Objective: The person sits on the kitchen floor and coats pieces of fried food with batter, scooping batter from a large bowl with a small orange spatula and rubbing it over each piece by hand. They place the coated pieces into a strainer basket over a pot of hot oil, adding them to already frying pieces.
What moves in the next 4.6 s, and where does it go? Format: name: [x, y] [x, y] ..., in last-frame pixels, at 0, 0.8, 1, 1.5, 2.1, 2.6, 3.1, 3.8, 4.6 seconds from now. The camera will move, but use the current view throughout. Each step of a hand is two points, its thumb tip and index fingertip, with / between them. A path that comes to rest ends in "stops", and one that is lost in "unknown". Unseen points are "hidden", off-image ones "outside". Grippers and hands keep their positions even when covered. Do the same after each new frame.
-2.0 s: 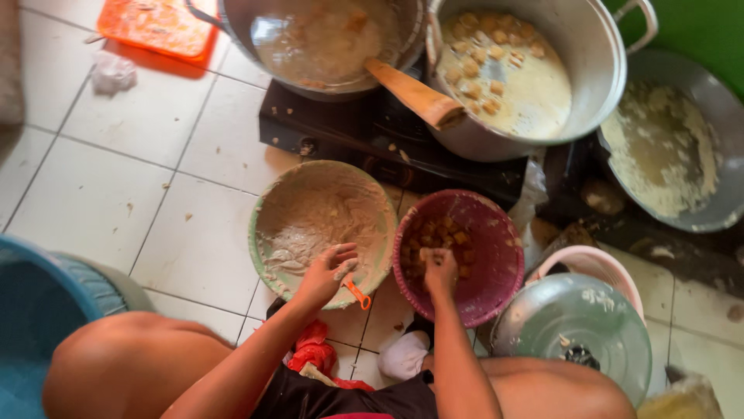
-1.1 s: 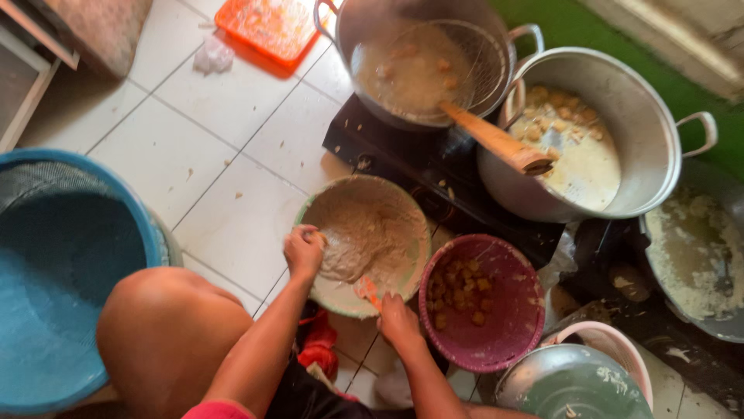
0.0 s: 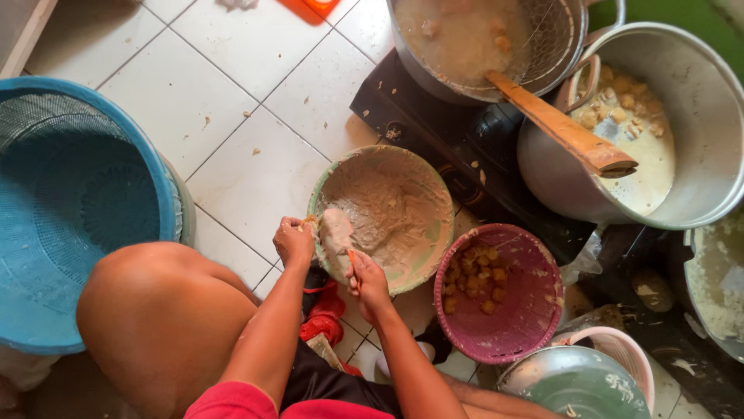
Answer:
small orange spatula: [344, 244] [444, 227] [427, 231] [429, 228] [425, 232] [372, 270] [381, 272] [381, 272] [374, 272]
fried tofu piece: [308, 220] [419, 236] [392, 208] [400, 215] [393, 193] [462, 49] hidden hidden hidden
left hand: [310, 217]/[301, 219] [410, 229]/[412, 235] [391, 202]/[393, 204] [402, 220]/[405, 183] [395, 202]/[397, 192] [457, 93]/[453, 58] [323, 206]/[281, 189] [361, 228]/[358, 197] [280, 212]/[275, 201]
right hand: [352, 255]/[345, 247] [427, 244]/[423, 247] [432, 251]/[411, 260] [436, 251]/[434, 244] [429, 257]/[432, 253] [375, 292]/[383, 282] [466, 272]/[467, 270] [457, 287]/[464, 291] [391, 294]/[392, 279]

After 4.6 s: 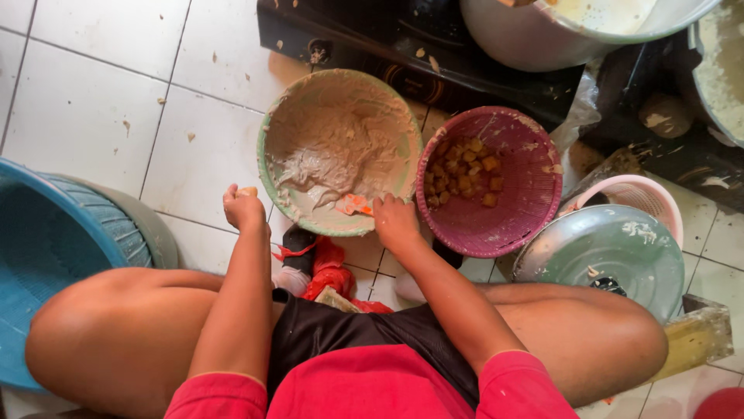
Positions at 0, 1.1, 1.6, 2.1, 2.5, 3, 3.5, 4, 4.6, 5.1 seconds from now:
small orange spatula: [360, 207] [330, 179] [401, 147] [375, 152] [398, 149] [373, 180] [366, 203] [378, 207] stops
fried tofu piece: [248, 192] [274, 185] [363, 180] [355, 142] [358, 133] [332, 152] outside hidden hidden hidden
left hand: [239, 186]/[229, 176] [273, 178]/[267, 180] [375, 175]/[375, 178] [358, 152]/[357, 127] [368, 159]/[360, 119] [352, 156]/[338, 149] outside [317, 150]/[293, 119] [321, 182]/[316, 168] [333, 191]/[333, 180]
right hand: [385, 221]/[381, 207] [338, 201]/[335, 201] [388, 173]/[389, 172] [395, 172]/[385, 173] [409, 170]/[411, 160] [384, 203]/[391, 191] [372, 224]/[378, 207] [459, 187]/[471, 177] [464, 177]/[478, 162] [469, 163]/[473, 150]

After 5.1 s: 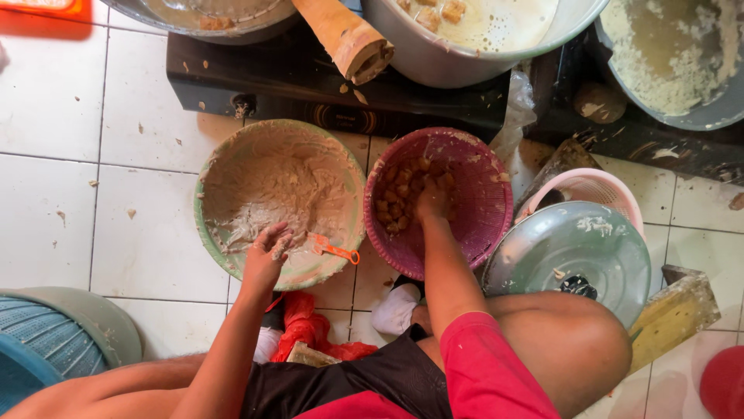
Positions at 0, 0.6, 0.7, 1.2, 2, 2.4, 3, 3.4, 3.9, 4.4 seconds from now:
small orange spatula: [331, 248] [331, 248] [331, 248] [331, 248] [339, 222] [291, 264] [302, 204] [323, 205] [344, 192] [322, 206]
fried tofu piece: hidden [390, 171] [347, 194] [321, 231] [240, 271] [240, 270] [236, 209] [288, 190] [297, 195] [269, 202]
left hand: [288, 238]/[287, 225] [323, 219]/[328, 206] [331, 216]/[323, 196] [316, 233]/[320, 233] [238, 262]/[238, 258] [239, 260]/[238, 257] [236, 204]/[238, 200] [279, 203]/[272, 170] [308, 221]/[291, 171] [281, 216]/[268, 187]
right hand: [423, 178]/[425, 164] [383, 179]/[397, 174] [349, 204]/[358, 194] [326, 228]/[327, 221] [356, 225]/[359, 224] [307, 263]/[302, 257] [335, 228]/[326, 227] [348, 221]/[341, 210] [370, 210]/[367, 200] [360, 220]/[354, 210]

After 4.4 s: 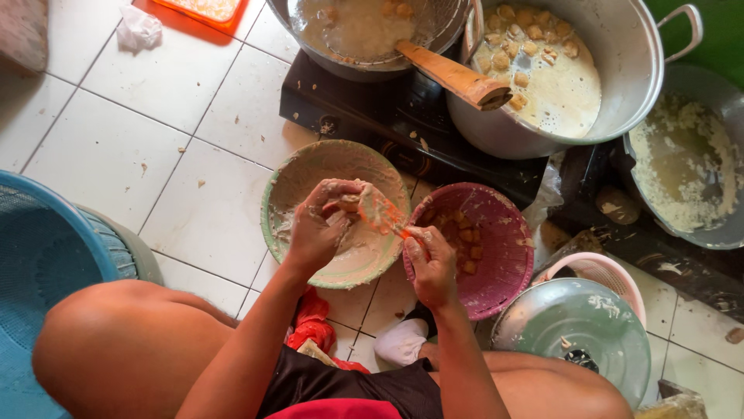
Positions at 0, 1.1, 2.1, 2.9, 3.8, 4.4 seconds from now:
small orange spatula: [387, 218] [362, 268] [362, 268] [362, 268] [335, 252] [299, 258]
fried tofu piece: hidden hidden hidden [435, 233] [266, 253] [266, 256]
left hand: [353, 215]/[355, 188] [316, 158]/[297, 123] [322, 241]/[316, 222] [342, 233]/[344, 222] [269, 245]/[268, 248] [257, 249]/[260, 248]
right hand: [413, 239]/[409, 230] [384, 257]/[387, 253] [435, 274]/[450, 260] [435, 226]/[437, 231] [357, 267]/[359, 264] [312, 275]/[306, 264]

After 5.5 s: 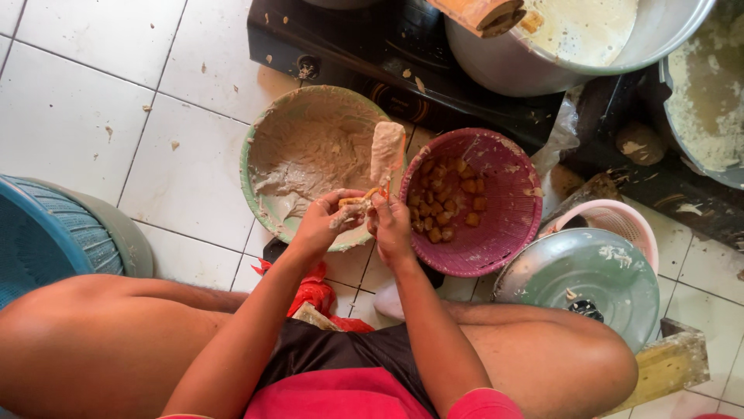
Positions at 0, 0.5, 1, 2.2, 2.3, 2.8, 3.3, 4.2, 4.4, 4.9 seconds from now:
small orange spatula: [386, 172] [354, 185] [376, 174] [350, 214] [357, 220] [357, 220] [357, 220] [352, 214] [350, 215] [306, 230]
fried tofu piece: [356, 200] [311, 174] [334, 161] hidden hidden hidden hidden hidden hidden hidden
left hand: [355, 206]/[361, 197] [318, 165]/[319, 164] [329, 176]/[323, 138] [316, 67]/[294, 32] [303, 112]/[288, 85] [287, 181]/[283, 164] [312, 194]/[310, 178] [251, 206]/[248, 203] [254, 205]/[267, 204] [250, 206]/[268, 206]
right hand: [377, 193]/[368, 199] [371, 201]/[349, 218] [389, 192]/[385, 193] [357, 225]/[368, 217] [382, 199]/[386, 204] [443, 220]/[455, 212] [451, 199]/[461, 184] [381, 236]/[375, 224] [367, 228]/[368, 223] [319, 241]/[319, 239]

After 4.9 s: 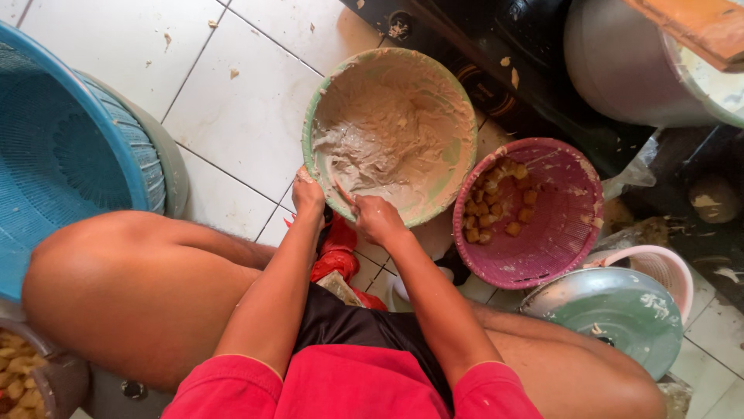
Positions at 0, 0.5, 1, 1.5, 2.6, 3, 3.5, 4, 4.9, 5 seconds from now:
small orange spatula: [346, 196] [384, 163] [472, 157] [449, 154] [465, 160] [411, 170] [389, 200] [391, 210] stops
fried tofu piece: [303, 173] [306, 154] [424, 176] [410, 130] [426, 129] [375, 114] hidden hidden hidden hidden
left hand: [299, 157]/[313, 160] [298, 153]/[287, 135] [418, 180]/[418, 174] [413, 138]/[409, 138] [423, 145]/[431, 116] [380, 118]/[383, 112] outside [313, 134]/[281, 128] [297, 141]/[259, 116] [299, 144]/[263, 118]
right hand: [356, 209]/[355, 207] [383, 200]/[379, 192] [438, 181]/[443, 179] [449, 180]/[426, 182] [465, 186]/[469, 175] [422, 192]/[426, 185] [391, 215]/[404, 196] [488, 204]/[494, 200] [464, 184]/[477, 169] [459, 186]/[467, 174]

